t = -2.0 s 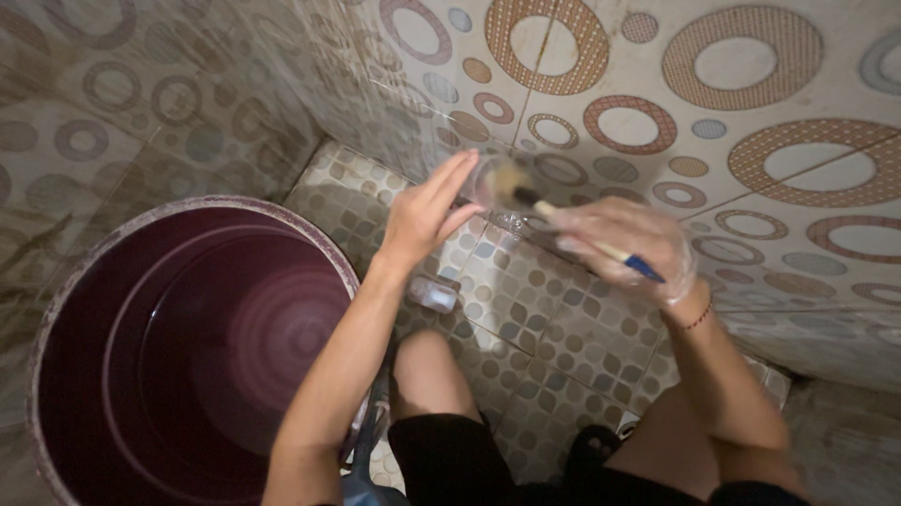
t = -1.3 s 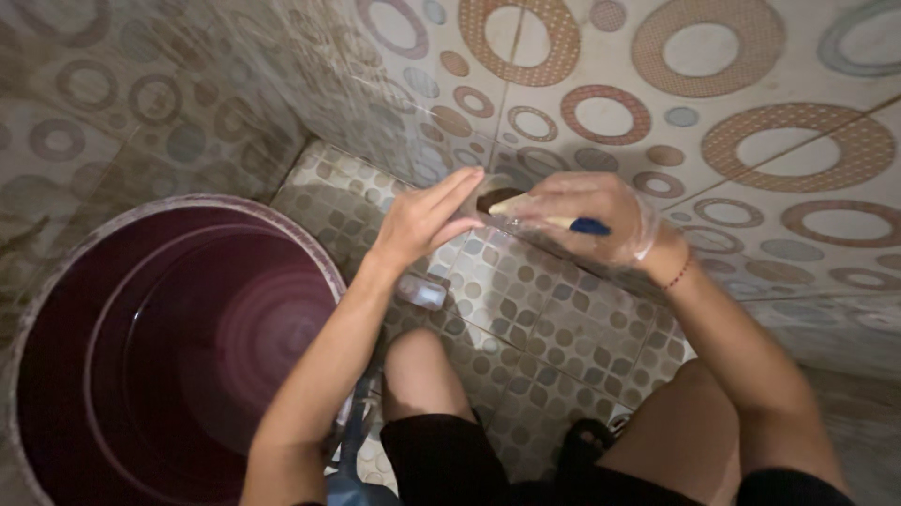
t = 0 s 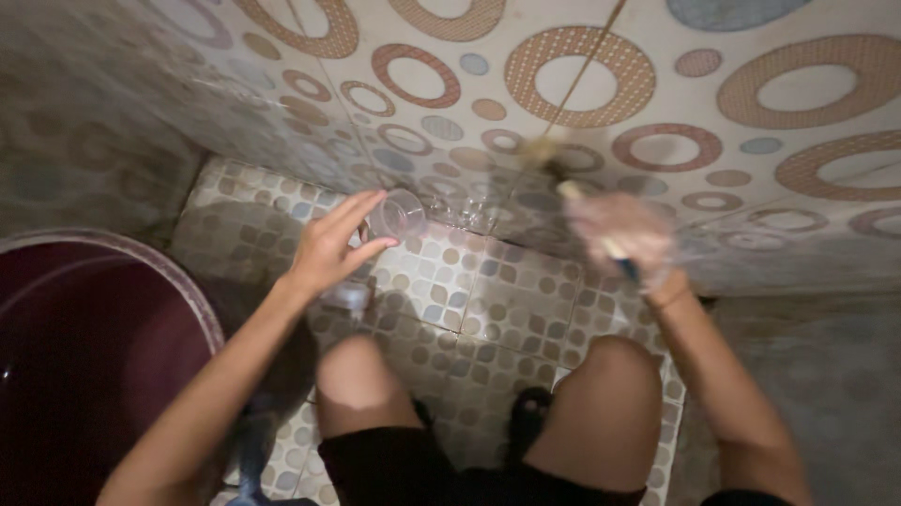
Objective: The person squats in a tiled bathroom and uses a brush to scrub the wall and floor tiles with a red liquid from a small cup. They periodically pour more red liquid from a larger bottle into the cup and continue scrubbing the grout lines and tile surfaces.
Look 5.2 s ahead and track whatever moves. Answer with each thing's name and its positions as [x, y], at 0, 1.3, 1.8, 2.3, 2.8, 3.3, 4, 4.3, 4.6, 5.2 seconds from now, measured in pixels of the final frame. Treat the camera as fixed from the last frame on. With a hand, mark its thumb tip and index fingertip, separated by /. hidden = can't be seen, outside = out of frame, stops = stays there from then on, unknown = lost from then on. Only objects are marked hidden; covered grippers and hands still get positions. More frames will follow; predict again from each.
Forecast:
paintbrush with blue-tipped handle: [580, 205] [496, 220] [507, 184] [513, 204] [456, 196] [509, 195] [493, 184] [491, 192] [482, 207] [477, 212]
right hand: [587, 243]/[580, 223] [511, 236]/[489, 218] [506, 196]/[500, 189] [505, 212]/[502, 203] [461, 208]/[441, 196] [507, 209]/[493, 189] [491, 197]/[481, 183] [490, 203]/[474, 190] [481, 205]/[470, 199] [485, 219]/[470, 209]

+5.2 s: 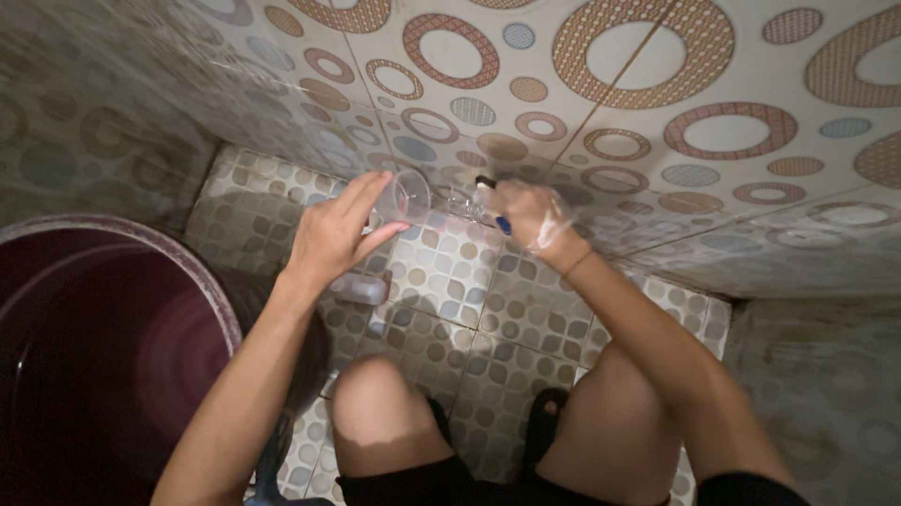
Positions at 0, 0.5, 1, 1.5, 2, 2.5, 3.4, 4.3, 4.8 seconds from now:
small clear plastic cup: [403, 198] [402, 199] [401, 197] [396, 198] [416, 203] [414, 202] [334, 153] [303, 151] [305, 151]
paintbrush with blue-tipped handle: [493, 200] [504, 184] [527, 182] [482, 200] [513, 195] [498, 188] [482, 200] [449, 226] [396, 167]
left hand: [402, 229]/[384, 174] [402, 228]/[383, 173] [401, 227]/[381, 174] [397, 228]/[376, 173] [417, 235]/[399, 179] [414, 233]/[396, 177] [353, 178]/[302, 136] [327, 172]/[265, 139] [330, 173]/[266, 140]
right hand: [501, 208]/[486, 197] [504, 198]/[491, 186] [528, 195]/[513, 181] [484, 212]/[470, 200] [509, 211]/[494, 193] [500, 196]/[483, 181] [491, 221]/[481, 200] [447, 231]/[441, 224] [407, 187]/[401, 179]

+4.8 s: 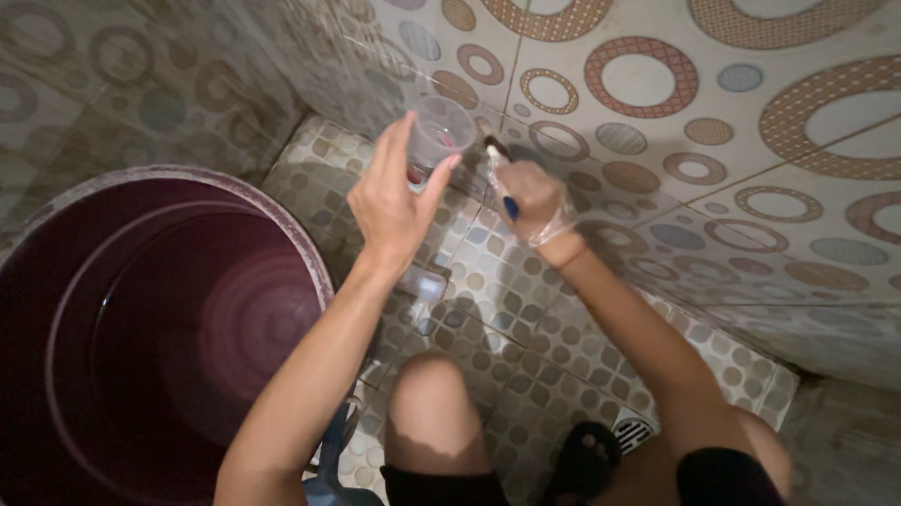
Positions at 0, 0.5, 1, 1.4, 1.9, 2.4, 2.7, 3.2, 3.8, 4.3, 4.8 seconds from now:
small clear plastic cup: [441, 132] [443, 131] [458, 135] [483, 150] stops
paintbrush with blue-tipped handle: [497, 166] [492, 225] [561, 166] [518, 209] [539, 188] [528, 224] [534, 226] [563, 205] [546, 231] [521, 237] [567, 268]
left hand: [456, 158]/[409, 113] [458, 157]/[411, 111] [469, 164]/[427, 114] [489, 182]/[459, 123] [488, 184]/[458, 127] [489, 182]/[460, 125] stops
right hand: [502, 188]/[499, 178] [498, 229]/[487, 215] [553, 176]/[555, 175] [526, 222]/[515, 201] [541, 206]/[537, 189] [535, 238]/[528, 217] [538, 245]/[530, 224] [560, 224]/[557, 201] [540, 241]/[536, 226] [517, 239]/[511, 230] [561, 267]/[558, 254]

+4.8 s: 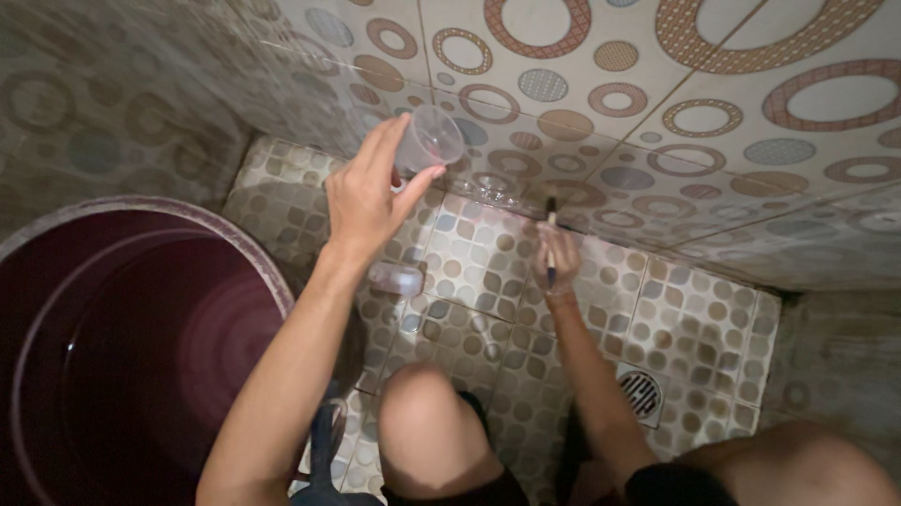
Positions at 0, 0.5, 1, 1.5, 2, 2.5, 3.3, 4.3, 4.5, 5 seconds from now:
small clear plastic cup: [431, 141] [427, 141] [430, 144] [428, 144] [430, 144] [436, 148] [441, 154] [448, 157] stops
paintbrush with blue-tipped handle: [552, 236] [463, 202] [542, 243] [486, 217] [519, 240] [551, 237] [517, 206] [529, 218] [539, 198] [534, 218]
left hand: [440, 172]/[402, 115] [438, 172]/[400, 115] [440, 174]/[403, 119] [438, 172]/[404, 118] [441, 174]/[406, 120] [445, 180]/[416, 124] [449, 186]/[419, 128] [452, 188]/[429, 133] stops
right hand: [546, 237]/[540, 225] [461, 212]/[456, 203] [535, 246]/[534, 232] [483, 228]/[481, 218] [513, 245]/[512, 231] [545, 239]/[548, 227] [511, 215]/[507, 202] [531, 226]/[523, 213] [537, 206]/[530, 194] [527, 218]/[523, 202]

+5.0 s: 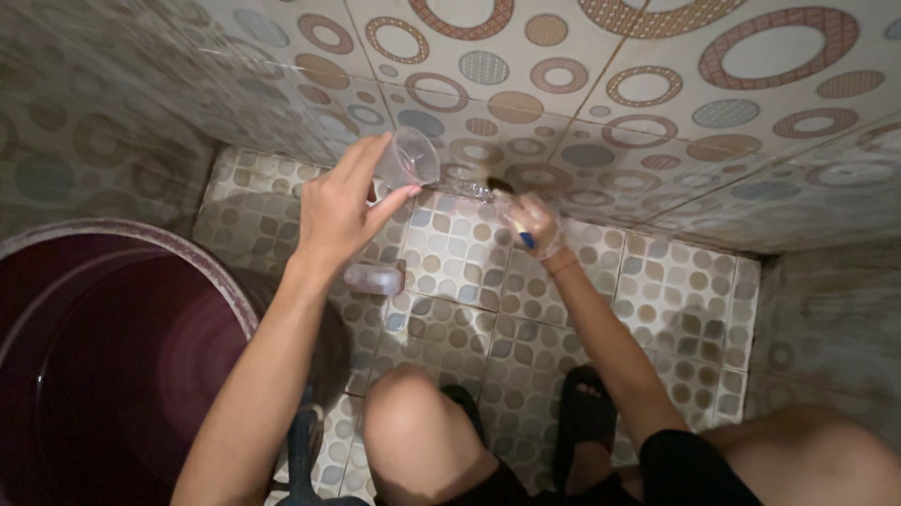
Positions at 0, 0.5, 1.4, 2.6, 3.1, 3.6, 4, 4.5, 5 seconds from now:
small clear plastic cup: [407, 160] [371, 143] [339, 134] [192, 112] [190, 110] [219, 113] [239, 117] [263, 175] [237, 269]
paintbrush with blue-tipped handle: [511, 211] [511, 186] [528, 181] [335, 152] [360, 120] [413, 192] [404, 199] [403, 228] [391, 267]
left hand: [415, 191]/[385, 136] [389, 166]/[340, 120] [359, 159]/[304, 114] [214, 130]/[167, 121] [215, 129]/[163, 119] [248, 133]/[186, 116] [265, 143]/[201, 120] [274, 208]/[218, 161] [244, 305]/[193, 258]
right hand: [505, 211]/[499, 195] [508, 191]/[501, 179] [518, 185]/[518, 173] [338, 157]/[318, 142] [363, 132]/[351, 119] [410, 199]/[401, 188] [391, 197]/[397, 196] [379, 237]/[386, 229] [384, 287]/[378, 264]

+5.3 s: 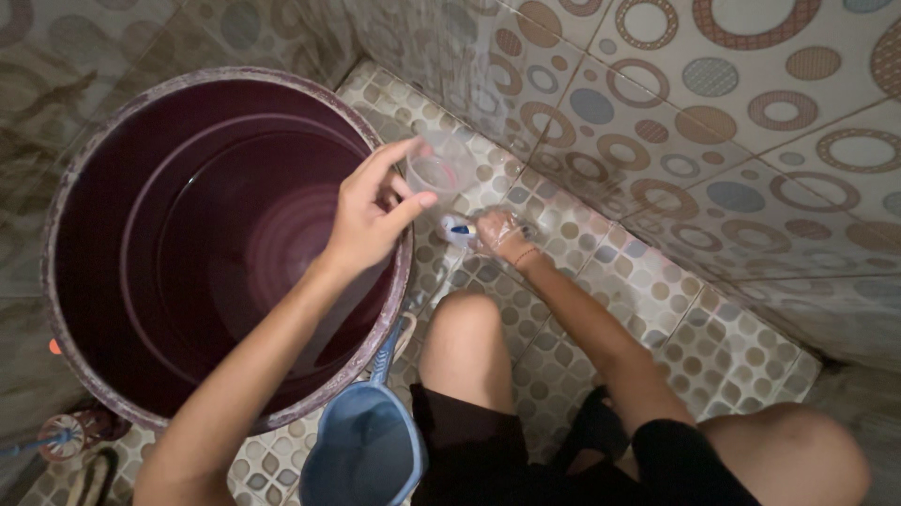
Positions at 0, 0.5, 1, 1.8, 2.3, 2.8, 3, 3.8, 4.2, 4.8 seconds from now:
small clear plastic cup: [441, 167] [468, 166] [513, 176] [567, 166] [563, 162] [553, 153] [548, 150] stops
paintbrush with blue-tipped handle: [486, 231] [538, 212] [695, 162] [757, 141] [757, 125] [735, 101] [732, 95] [718, 85] [720, 83] [727, 83]
translucent bottle of red liquid: [462, 229] [507, 213] [632, 156] [702, 95] [683, 65] [658, 36] [651, 27] [624, 21] [612, 26] [619, 28]
left hand: [431, 200]/[418, 141] [456, 200]/[441, 140] [511, 203]/[501, 147] [558, 194]/[553, 141] [549, 193]/[542, 136] [541, 185]/[530, 129] [539, 181]/[524, 124] stops
right hand: [472, 244]/[480, 229] [512, 230]/[501, 197] [602, 190]/[616, 144] [647, 156]/[685, 139] [632, 130]/[686, 145] [634, 103]/[676, 130] [631, 96]/[677, 129] [613, 90]/[664, 111] [611, 90]/[663, 107] [609, 94]/[668, 93]

